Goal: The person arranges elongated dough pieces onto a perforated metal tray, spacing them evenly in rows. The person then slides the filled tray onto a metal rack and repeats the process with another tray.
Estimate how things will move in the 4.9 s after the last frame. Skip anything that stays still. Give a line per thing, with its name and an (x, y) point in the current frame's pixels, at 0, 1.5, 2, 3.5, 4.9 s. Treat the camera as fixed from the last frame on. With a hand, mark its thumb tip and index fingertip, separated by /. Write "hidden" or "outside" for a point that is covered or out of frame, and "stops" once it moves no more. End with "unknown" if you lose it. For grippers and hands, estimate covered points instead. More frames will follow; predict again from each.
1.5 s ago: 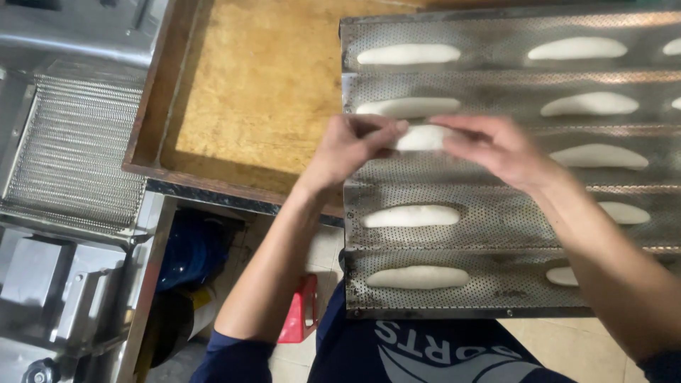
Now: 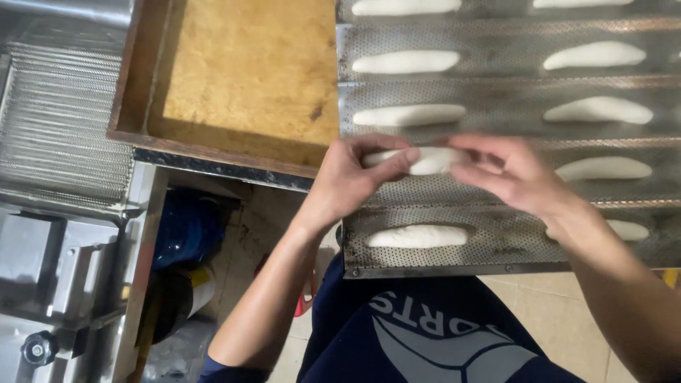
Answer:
elongated dough piece: (416, 237) (420, 237) (417, 240) (491, 221) (491, 221)
elongated dough piece: (581, 2) hidden hidden outside outside
elongated dough piece: (594, 55) (594, 55) (594, 55) (594, 55) (621, 41)
left hand: (412, 164)/(413, 156) (424, 247)/(423, 230) (391, 244)/(377, 235) outside (662, 15)/(627, 14)
right hand: (450, 177)/(436, 146) (456, 251)/(438, 231) (461, 251)/(458, 228) outside outside/(665, 20)

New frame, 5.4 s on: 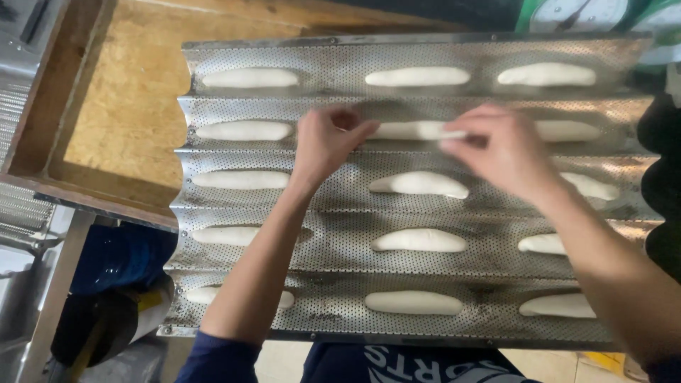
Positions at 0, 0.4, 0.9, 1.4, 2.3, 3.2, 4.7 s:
elongated dough piece: (419, 184) (414, 182) (423, 167) (412, 180) stops
elongated dough piece: (413, 303) (413, 303) (413, 303) (413, 303) (413, 303) (381, 295) (405, 300)
left hand: (384, 128)/(364, 124) (408, 159)/(406, 179) (418, 178)/(420, 161) (381, 180)/(362, 167) (414, 248)/(415, 225) (381, 298)/(383, 288) (393, 292)/(384, 281)
right hand: (439, 150)/(436, 135) (406, 197)/(399, 173) (445, 187)/(433, 156) (454, 197)/(451, 174) (447, 260)/(437, 228) (389, 321)/(389, 304) (541, 202)/(534, 185)

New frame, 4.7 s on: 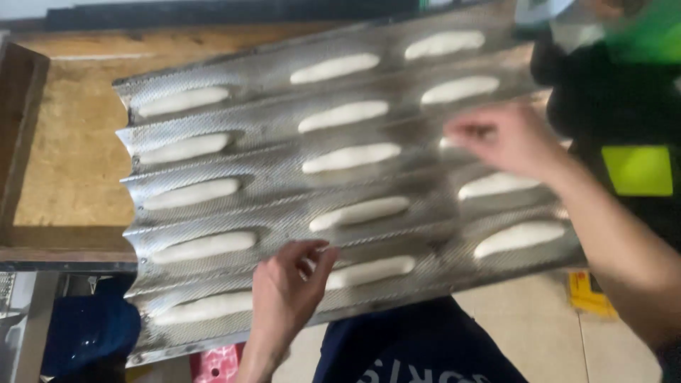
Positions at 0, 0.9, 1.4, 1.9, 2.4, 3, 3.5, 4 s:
elongated dough piece: (444, 45) (455, 17) (469, 32) (461, 34) stops
elongated dough piece: (460, 89) (460, 89) (460, 89) (452, 86) (469, 83) (476, 81) stops
elongated dough piece: (451, 141) (451, 141) (451, 141) (451, 141) (451, 141) (451, 141) (458, 134) (483, 126)
left hand: (339, 249)/(333, 246) (475, 6)/outside (445, 36)/(428, 35) (456, 38)/(448, 39) (495, 64)/(472, 73) (453, 76)/(438, 78) (478, 84)/(469, 90) (520, 107)/(501, 106)
right hand: (451, 141)/(443, 130) (477, 31)/(465, 12) (503, 28)/(497, 17) (470, 71)/(461, 69) (500, 77)/(481, 63) (526, 68)/(521, 58) (483, 126)/(477, 120) (522, 123)/(509, 109)

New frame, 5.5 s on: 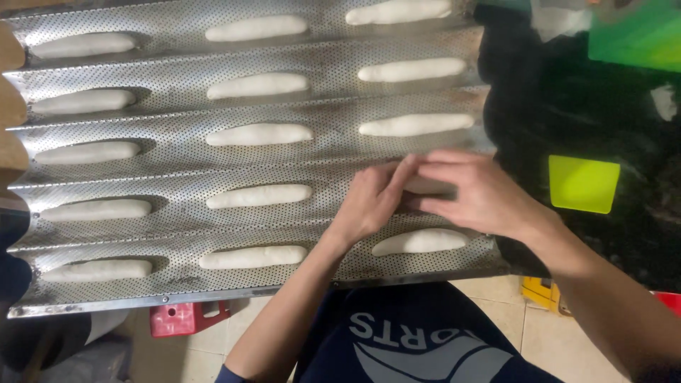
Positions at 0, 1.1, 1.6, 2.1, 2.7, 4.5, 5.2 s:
perforated metal baguette tray: (257, 138) (257, 138) (257, 138) (257, 138) (257, 138) (126, 321) outside
elongated dough piece: (420, 242) (420, 242) (390, 248) (422, 240) (442, 240) hidden hidden
left hand: (415, 162)/(411, 191) (393, 180)/(380, 178) (389, 234)/(385, 224) (448, 260)/(433, 244) (429, 259)/(424, 249) outside outside
right hand: (417, 196)/(409, 182) (473, 186)/(470, 166) (406, 261)/(400, 248) (453, 270)/(440, 243) (478, 259)/(467, 233) unknown

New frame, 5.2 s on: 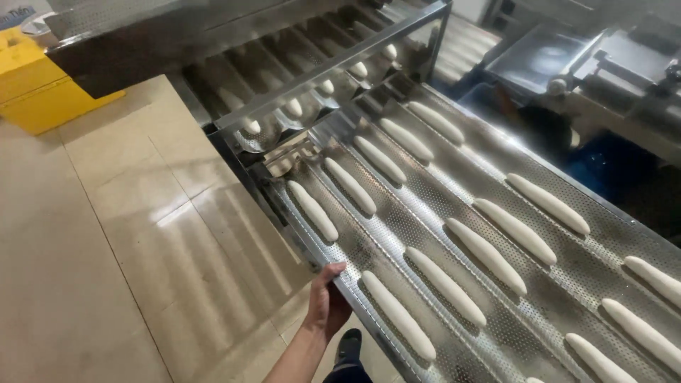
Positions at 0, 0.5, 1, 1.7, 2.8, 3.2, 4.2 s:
perforated metal baguette tray: (486, 256) (346, 144) (319, 119) hidden hidden hidden hidden
left hand: (343, 266)/(342, 265) (265, 204)/(257, 190) (311, 227)/(309, 226) outside outside outside outside

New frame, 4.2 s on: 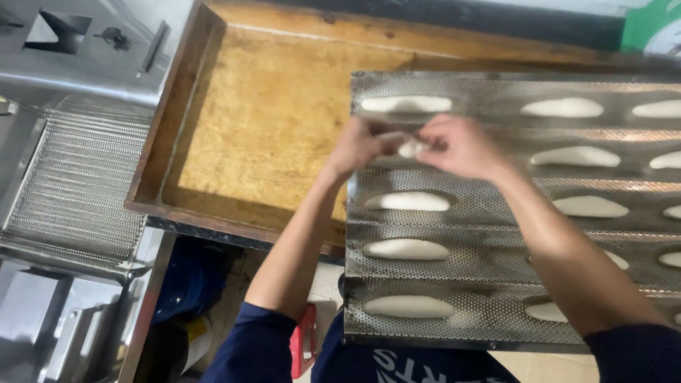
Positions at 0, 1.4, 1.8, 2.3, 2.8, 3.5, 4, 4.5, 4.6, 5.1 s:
left hand: (410, 142)/(407, 136) (418, 206)/(411, 197) (396, 193)/(387, 186) (368, 206)/(362, 200) (414, 259)/(405, 247) (388, 250)/(378, 240) (373, 267)/(373, 258) (409, 324)/(405, 310) (413, 329)/(407, 311) (382, 310)/(380, 301)
right hand: (417, 159)/(418, 145) (424, 217)/(424, 196) (439, 210)/(433, 194) (408, 246)/(399, 232) (421, 269)/(414, 245) (443, 262)/(440, 242) (437, 293)/(431, 274) (421, 332)/(414, 306) (424, 330)/(417, 308) (437, 325)/(438, 304)

